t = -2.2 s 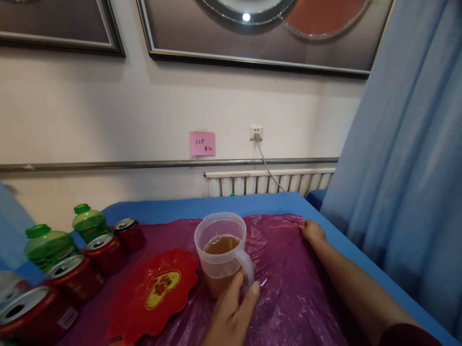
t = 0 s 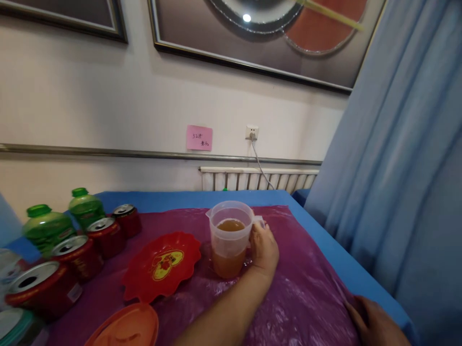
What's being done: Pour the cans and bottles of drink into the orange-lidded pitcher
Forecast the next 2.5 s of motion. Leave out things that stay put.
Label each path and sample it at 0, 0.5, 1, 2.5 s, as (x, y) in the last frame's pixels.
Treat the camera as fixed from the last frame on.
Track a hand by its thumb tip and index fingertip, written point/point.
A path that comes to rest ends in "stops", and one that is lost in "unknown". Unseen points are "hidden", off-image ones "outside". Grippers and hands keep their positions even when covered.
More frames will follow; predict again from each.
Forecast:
orange pitcher lid: (126, 329) (126, 329) outside (241, 281)
left hand: (265, 228)/(266, 221) (283, 314)/(273, 266) outside/(120, 331) outside/(215, 256)
right hand: (349, 305)/(348, 302) (359, 310)/(356, 309) (383, 332)/(388, 319) (202, 326)/(256, 276)

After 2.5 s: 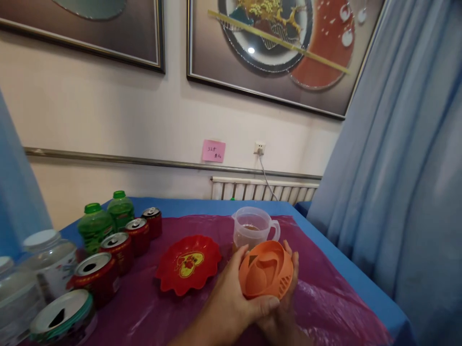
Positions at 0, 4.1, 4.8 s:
orange pitcher lid: (266, 271) (263, 224) (263, 224)
left hand: (271, 305)/(245, 246) outside/(213, 338) (153, 233)/(161, 263)
right hand: (241, 301)/(284, 259) (271, 306)/(272, 297) (236, 242)/(223, 268)

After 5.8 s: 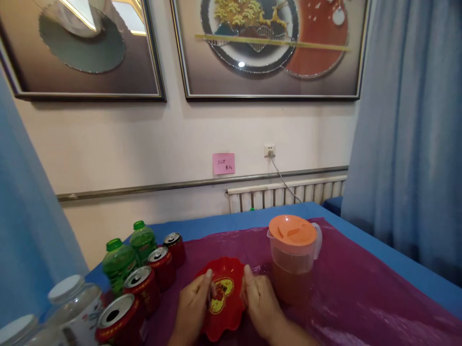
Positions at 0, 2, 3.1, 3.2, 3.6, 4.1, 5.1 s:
green soda can: hidden (178, 337) (244, 301) (243, 300) (241, 297) (233, 291) (249, 301)
left hand: (213, 269)/(214, 299) (196, 344)/(162, 320) (243, 321)/(234, 275) (242, 321)/(235, 275) (240, 317)/(235, 275) (242, 306)/(233, 270) (239, 315)/(243, 282)

